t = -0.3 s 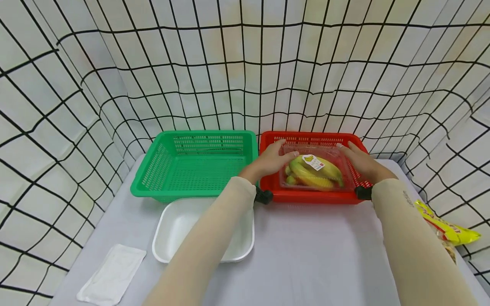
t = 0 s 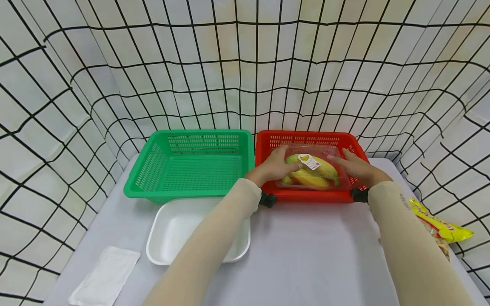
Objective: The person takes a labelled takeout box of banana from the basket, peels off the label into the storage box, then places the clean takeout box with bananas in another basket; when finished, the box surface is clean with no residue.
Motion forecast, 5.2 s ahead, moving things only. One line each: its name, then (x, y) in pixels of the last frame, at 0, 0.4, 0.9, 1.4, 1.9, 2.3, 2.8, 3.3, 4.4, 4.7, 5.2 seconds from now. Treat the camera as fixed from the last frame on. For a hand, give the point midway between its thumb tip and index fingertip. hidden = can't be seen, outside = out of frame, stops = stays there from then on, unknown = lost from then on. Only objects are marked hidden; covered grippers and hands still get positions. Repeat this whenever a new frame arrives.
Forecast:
clear plastic box of bananas: (312, 168) (311, 168) (311, 168) (310, 168) (311, 167) (312, 164) (314, 157) (322, 159) (326, 203) (329, 217) (325, 237)
white banana label sticker: (309, 162) (309, 161) (309, 161) (309, 161) (310, 161) (311, 158) (314, 150) (321, 150) (327, 196) (329, 209) (325, 230)
left hand: (285, 154) (281, 158) (279, 159) (279, 159) (280, 160) (281, 156) (282, 150) (285, 150) (284, 203) (282, 217) (278, 240)
right hand: (324, 152) (318, 164) (317, 169) (316, 169) (316, 168) (320, 164) (327, 155) (341, 155) (354, 203) (359, 215) (354, 236)

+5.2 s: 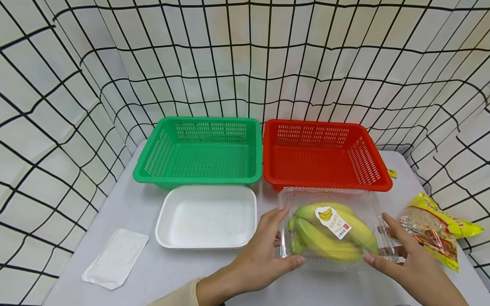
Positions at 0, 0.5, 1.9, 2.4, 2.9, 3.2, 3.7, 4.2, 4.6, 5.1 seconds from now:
clear plastic box of bananas: (333, 229) (331, 232) (324, 232) stops
white banana label sticker: (333, 222) (329, 226) (324, 226) stops
right hand: (362, 229) (355, 233) (348, 233) (347, 232) (347, 232) (347, 231) (347, 230) (344, 217) (324, 228) (323, 230)

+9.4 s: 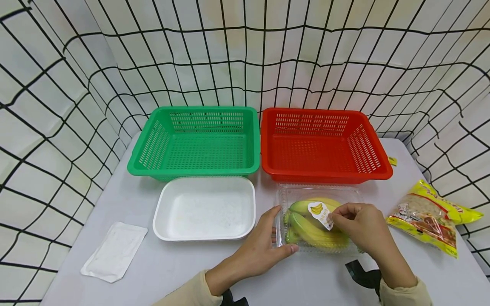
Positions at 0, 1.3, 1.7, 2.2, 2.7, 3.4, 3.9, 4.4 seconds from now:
white banana label sticker: (321, 214) (319, 213) (319, 212) (317, 210) (309, 207) (290, 203) (269, 204) (247, 209)
left hand: (279, 223) (279, 223) (279, 223) (279, 223) (279, 224) (253, 217) (189, 198) (154, 191)
right hand: (320, 217) (316, 213) (315, 212) (314, 210) (308, 208) (290, 206) (269, 207) (247, 211)

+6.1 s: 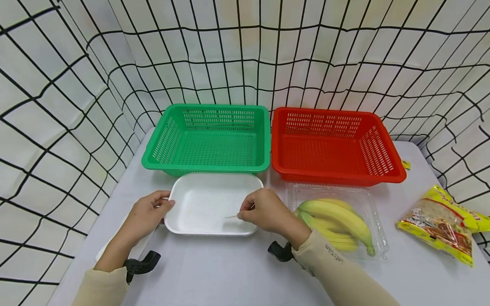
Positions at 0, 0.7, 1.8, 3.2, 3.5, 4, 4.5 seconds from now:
white banana label sticker: (232, 218) (231, 226) (236, 227) (236, 221) stops
left hand: (167, 197) (167, 197) (168, 197) (167, 197) (166, 193) (184, 186) (239, 206)
right hand: (231, 216) (229, 220) (229, 219) (236, 206) (251, 197) (292, 190) (344, 193)

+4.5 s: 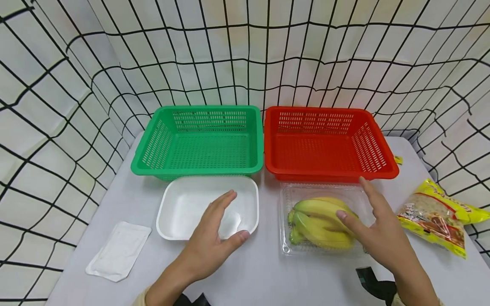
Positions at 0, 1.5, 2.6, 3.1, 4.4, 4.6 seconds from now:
clear plastic box of bananas: (328, 221) (327, 220) (329, 221) (326, 221) (274, 179) (263, 169)
left hand: (233, 209) (282, 222) (281, 223) (275, 223) (221, 182) (211, 173)
right hand: (338, 192) (352, 218) (352, 225) (352, 223) (296, 179) (286, 169)

